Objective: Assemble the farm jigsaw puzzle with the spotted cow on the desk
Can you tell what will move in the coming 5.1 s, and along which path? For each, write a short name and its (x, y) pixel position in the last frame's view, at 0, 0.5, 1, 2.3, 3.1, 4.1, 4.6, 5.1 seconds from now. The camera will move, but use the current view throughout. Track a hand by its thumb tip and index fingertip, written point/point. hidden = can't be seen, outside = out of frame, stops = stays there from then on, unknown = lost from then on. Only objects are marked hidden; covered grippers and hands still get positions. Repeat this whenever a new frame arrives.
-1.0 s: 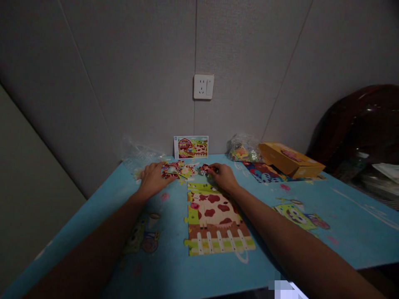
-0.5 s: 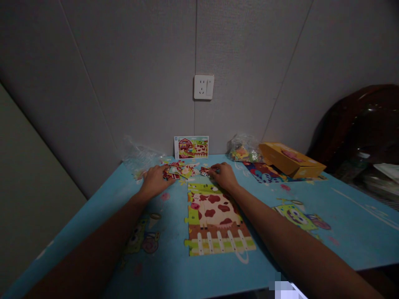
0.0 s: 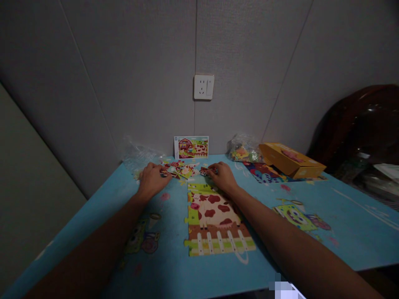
red and yellow puzzle piece with white stripe: (165, 173) (174, 168) (195, 174) (206, 169) hidden hidden hidden hidden
teal and cream puzzle piece: hidden hidden hidden (173, 172) (172, 167) (190, 173) stops
left hand: (169, 174)/(165, 170) (178, 171)/(176, 168) (189, 182)/(185, 162) (175, 177)/(173, 169) (173, 169)/(172, 166) (189, 181)/(189, 164) (180, 174)/(185, 168) (183, 176)/(183, 174)
right hand: (208, 170)/(208, 169) (202, 170)/(202, 171) (196, 173)/(196, 175) (209, 170)/(211, 171) (204, 171)/(204, 166) (192, 182)/(193, 167) stops

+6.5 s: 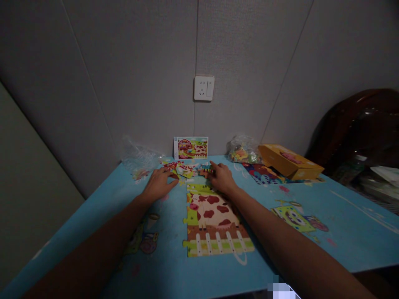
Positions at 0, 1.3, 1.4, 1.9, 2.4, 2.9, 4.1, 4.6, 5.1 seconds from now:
green and brown puzzle piece: (173, 172) (171, 170) (172, 170) (187, 175) (190, 180) (189, 180) (190, 174) stops
left hand: (177, 180)/(177, 178) (174, 179)/(171, 165) (174, 176)/(172, 162) (186, 182)/(183, 167) (182, 178)/(184, 176) (181, 181)/(181, 180) (180, 174)/(180, 171) stops
right hand: (211, 175)/(210, 161) (199, 173)/(199, 175) (198, 177)/(197, 171) (193, 176)/(189, 175) (196, 177)/(190, 176) (195, 178)/(190, 175) (192, 181)/(191, 166) stops

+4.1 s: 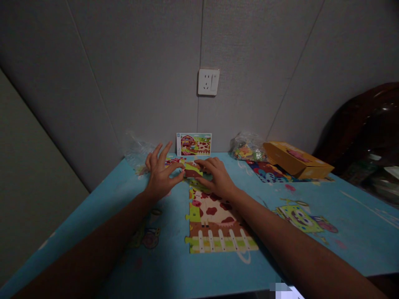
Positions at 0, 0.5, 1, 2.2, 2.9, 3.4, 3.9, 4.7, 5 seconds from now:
green and brown puzzle piece: (193, 170) (193, 170) (193, 170) (203, 164) (201, 169) (199, 171) (197, 172) (208, 166) (207, 166)
left hand: (182, 170)/(182, 167) (183, 170)/(183, 168) (183, 169)/(183, 167) (177, 165)/(175, 155) (186, 178)/(190, 172) (185, 177)/(187, 163) (191, 183)/(190, 157) (175, 171)/(173, 162) (179, 168)/(174, 162)
right hand: (195, 177)/(194, 162) (196, 178)/(195, 163) (196, 178)/(195, 163) (203, 169)/(205, 158) (204, 175)/(204, 162) (201, 176)/(201, 164) (198, 180)/(197, 166) (208, 169)/(211, 162) (207, 170)/(209, 164)

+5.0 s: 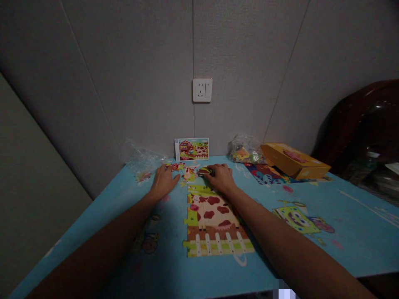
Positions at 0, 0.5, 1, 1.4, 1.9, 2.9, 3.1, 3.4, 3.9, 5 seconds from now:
green puzzle piece with cream animal: (189, 176) (189, 176) (189, 176) (189, 177) (191, 176) (196, 173) stops
left hand: (178, 174)/(173, 168) (176, 170)/(177, 169) (186, 180)/(188, 173) (187, 181)/(188, 171) (188, 178)/(193, 171) (193, 179)/(194, 166) stops
right hand: (205, 174)/(207, 168) (203, 174)/(205, 171) (204, 176)/(202, 171) (204, 177)/(201, 172) (197, 182)/(194, 168) (199, 174)/(203, 184) (199, 175)/(201, 184) (199, 175)/(199, 182) (199, 175)/(201, 180) (200, 174)/(204, 181)

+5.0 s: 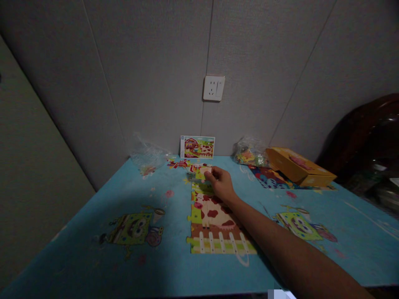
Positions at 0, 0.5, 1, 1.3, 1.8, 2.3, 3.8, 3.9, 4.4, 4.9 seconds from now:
green puzzle piece with cream animal: (203, 173) (201, 174) (201, 173) (200, 176) (196, 178) (195, 177) (194, 175) (194, 175) (194, 174) (197, 170)
right hand: (206, 173)/(209, 180) (206, 173)/(210, 181) (205, 173)/(207, 179) (204, 174)/(203, 172) (200, 177)/(198, 177) (202, 179)/(197, 172) (202, 180)/(198, 169) (200, 183)/(197, 168) (198, 183)/(198, 168) (199, 179)/(201, 166)

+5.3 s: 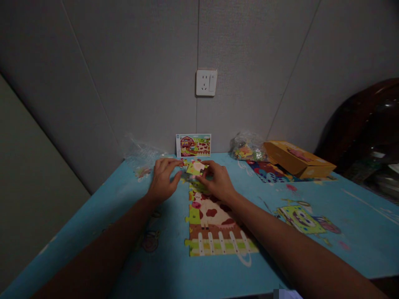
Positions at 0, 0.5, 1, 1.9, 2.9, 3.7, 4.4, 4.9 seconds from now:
green puzzle piece with cream animal: (196, 169) (203, 165) (205, 167) (204, 170) (204, 170) hidden hidden hidden
red barn puzzle piece with purple patch: hidden hidden (171, 166) hidden (170, 164) (188, 183) (187, 185) (194, 178)
left hand: (179, 170)/(183, 163) (176, 173)/(171, 167) (176, 166)/(169, 162) unknown
right hand: (197, 177)/(200, 164) (203, 172)/(208, 163) (205, 171)/(211, 165) outside outside (188, 194)/(187, 176) (190, 195)/(186, 175) (193, 189)/(197, 174)

